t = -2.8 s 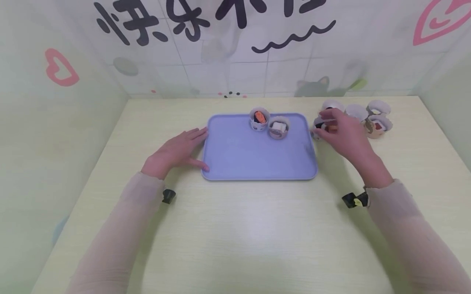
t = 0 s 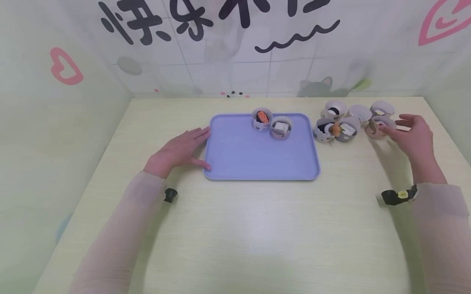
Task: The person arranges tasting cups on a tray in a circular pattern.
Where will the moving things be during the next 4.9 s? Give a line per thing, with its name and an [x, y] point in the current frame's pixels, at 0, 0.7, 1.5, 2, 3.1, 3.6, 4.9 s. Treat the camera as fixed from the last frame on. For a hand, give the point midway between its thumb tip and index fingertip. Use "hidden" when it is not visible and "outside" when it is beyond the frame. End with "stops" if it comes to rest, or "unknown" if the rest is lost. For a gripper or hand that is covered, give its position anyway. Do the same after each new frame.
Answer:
paper cup with red-centered square sushi: [380, 127] [381, 127] [381, 127] [384, 130] [386, 142] [378, 149] [352, 155]
right hand: [384, 119] [378, 124] [380, 124] [381, 128] [382, 141] [375, 149] [346, 154]

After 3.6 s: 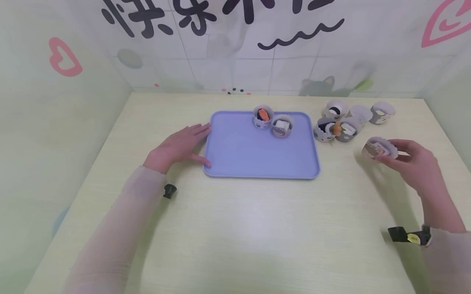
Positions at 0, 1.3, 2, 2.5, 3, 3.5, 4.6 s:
paper cup with red-centered square sushi: [379, 149] [353, 155] [342, 156] [337, 157] [329, 156] [319, 152] [299, 142]
right hand: [375, 149] [346, 154] [336, 155] [331, 155] [324, 154] [313, 150] [294, 142]

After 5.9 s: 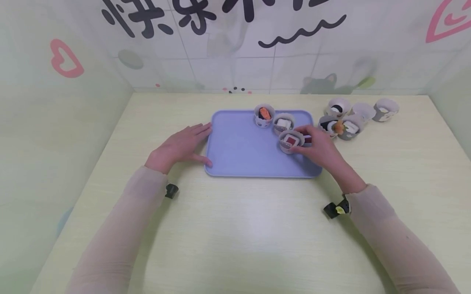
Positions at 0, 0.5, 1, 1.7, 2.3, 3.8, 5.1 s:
right hand: [287, 140] [287, 141] [292, 141] [301, 144] [314, 144] [353, 120] [349, 125]

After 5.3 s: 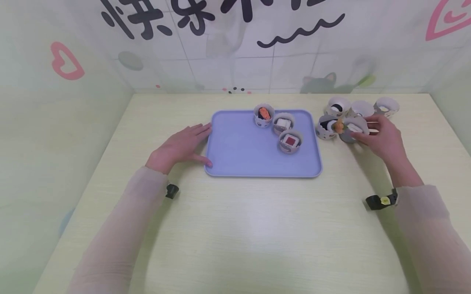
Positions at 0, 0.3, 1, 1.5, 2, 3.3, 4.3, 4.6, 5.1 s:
paper cup with white sushi: [354, 128] [357, 132] [359, 141] [353, 148] [340, 151] [302, 160] [288, 160] stops
right hand: [350, 125] [355, 128] [355, 138] [348, 145] [336, 148] [297, 157] [285, 159] [289, 158] [298, 152]

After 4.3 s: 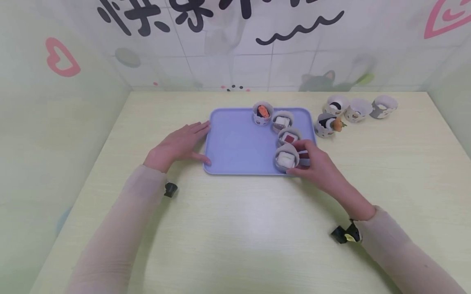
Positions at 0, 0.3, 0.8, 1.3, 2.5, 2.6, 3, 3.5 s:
right hand: [284, 157] [287, 156] [297, 150] [310, 135] [338, 110] [338, 110] [333, 114] [327, 118]

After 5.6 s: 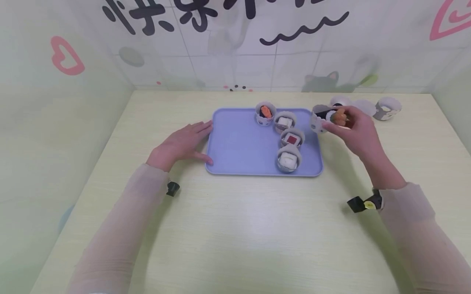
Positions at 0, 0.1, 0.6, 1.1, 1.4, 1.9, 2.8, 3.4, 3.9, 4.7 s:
paper cup with shrimp hand roll: [324, 119] [320, 118] [298, 122] [276, 131] [268, 136] [259, 152] [263, 160] stops
right hand: [322, 121] [320, 121] [297, 121] [273, 129] [264, 135] [255, 151] [259, 159] [264, 160] [267, 156] [285, 145]

